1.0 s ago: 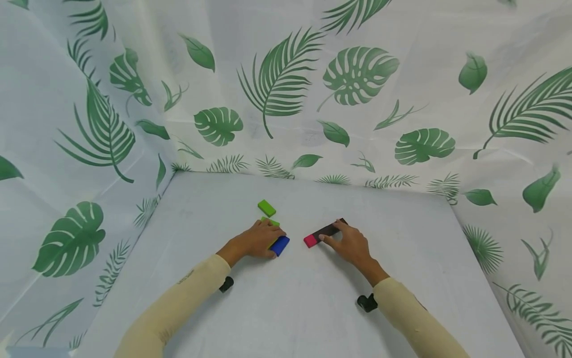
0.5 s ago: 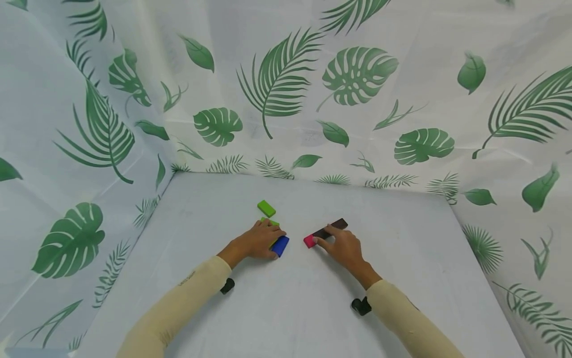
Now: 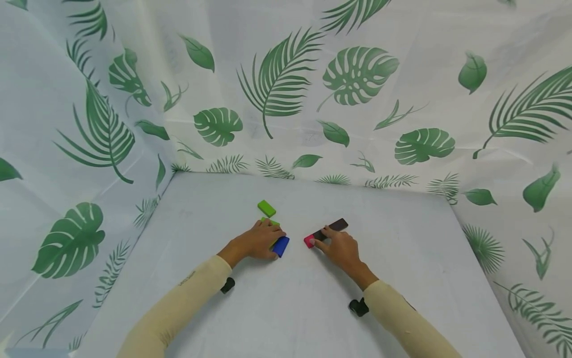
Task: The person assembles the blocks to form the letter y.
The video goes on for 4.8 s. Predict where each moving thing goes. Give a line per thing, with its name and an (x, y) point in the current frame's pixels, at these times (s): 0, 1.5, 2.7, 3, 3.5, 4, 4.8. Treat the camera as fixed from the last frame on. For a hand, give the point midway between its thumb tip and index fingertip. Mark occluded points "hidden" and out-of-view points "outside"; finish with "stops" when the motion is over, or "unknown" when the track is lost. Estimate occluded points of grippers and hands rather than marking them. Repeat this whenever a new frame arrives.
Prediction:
blue rectangular block: (281, 246) (285, 240) (291, 225) (295, 225) (297, 225) stops
left hand: (292, 245) (295, 240) (301, 225) (303, 224) (306, 224) stops

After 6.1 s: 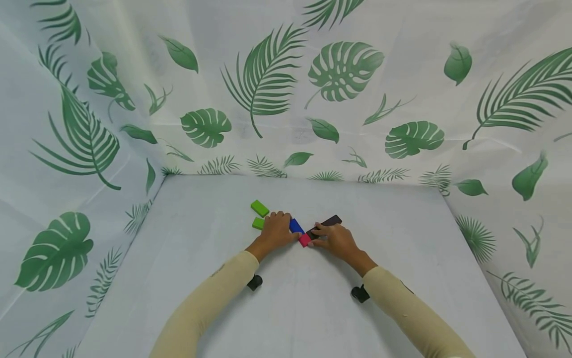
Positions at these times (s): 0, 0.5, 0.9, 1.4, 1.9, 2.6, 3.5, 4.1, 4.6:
left hand: (304, 226) (304, 226) (303, 225) (303, 225) (302, 220) (289, 218) (287, 215) (270, 206) (264, 205)
right hand: (320, 237) (320, 237) (320, 237) (321, 236) (321, 237) (319, 236) (321, 232) (332, 223) (340, 221)

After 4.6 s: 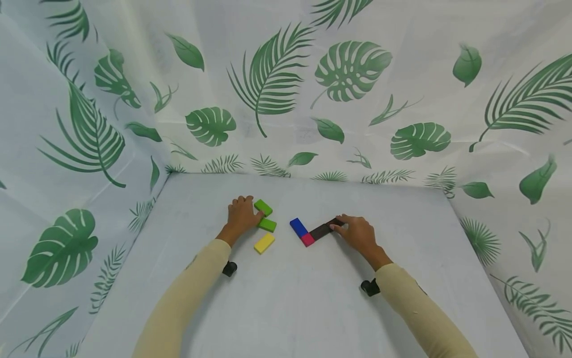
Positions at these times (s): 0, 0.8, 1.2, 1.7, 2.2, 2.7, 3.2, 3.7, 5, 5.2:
green rectangular block: (264, 207) (265, 206) (265, 207) (265, 206) (265, 206) (265, 207) (264, 206) (268, 205) (281, 207) (283, 208)
left hand: (267, 205) (273, 207) (273, 208) (273, 208) (273, 208) (273, 208) (273, 208) (275, 206) (290, 209) (292, 209)

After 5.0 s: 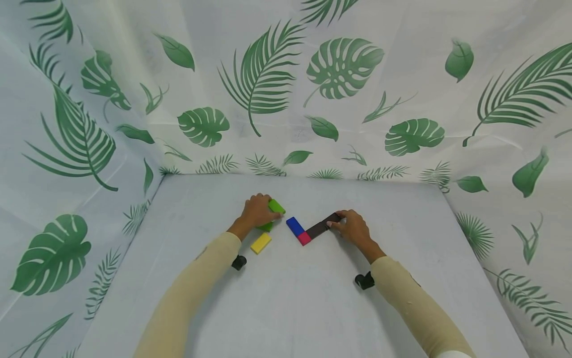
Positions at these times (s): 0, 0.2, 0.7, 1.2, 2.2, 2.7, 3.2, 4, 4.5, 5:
left hand: (286, 208) (288, 208) (291, 209) (292, 210) (293, 211) (293, 210) (293, 209) (292, 209) (287, 208) (275, 218)

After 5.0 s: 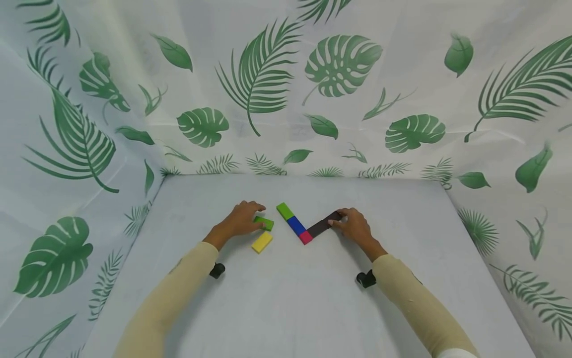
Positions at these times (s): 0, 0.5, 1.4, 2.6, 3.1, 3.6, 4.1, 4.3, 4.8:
green rectangular block: (265, 223) (263, 223) (262, 224) (267, 224) (273, 229) (278, 234) (280, 237) stops
left hand: (276, 217) (271, 222) (270, 224) (274, 227) (281, 231) (287, 236) (288, 240) stops

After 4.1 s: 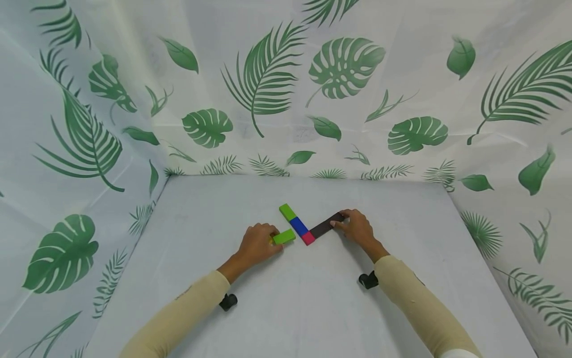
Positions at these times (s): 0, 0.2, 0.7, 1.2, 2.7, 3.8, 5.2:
green rectangular block: (283, 237) (284, 239) (286, 239) (289, 241) (292, 244) stops
left hand: (291, 240) (291, 241) (293, 243) (296, 244) (300, 247) stops

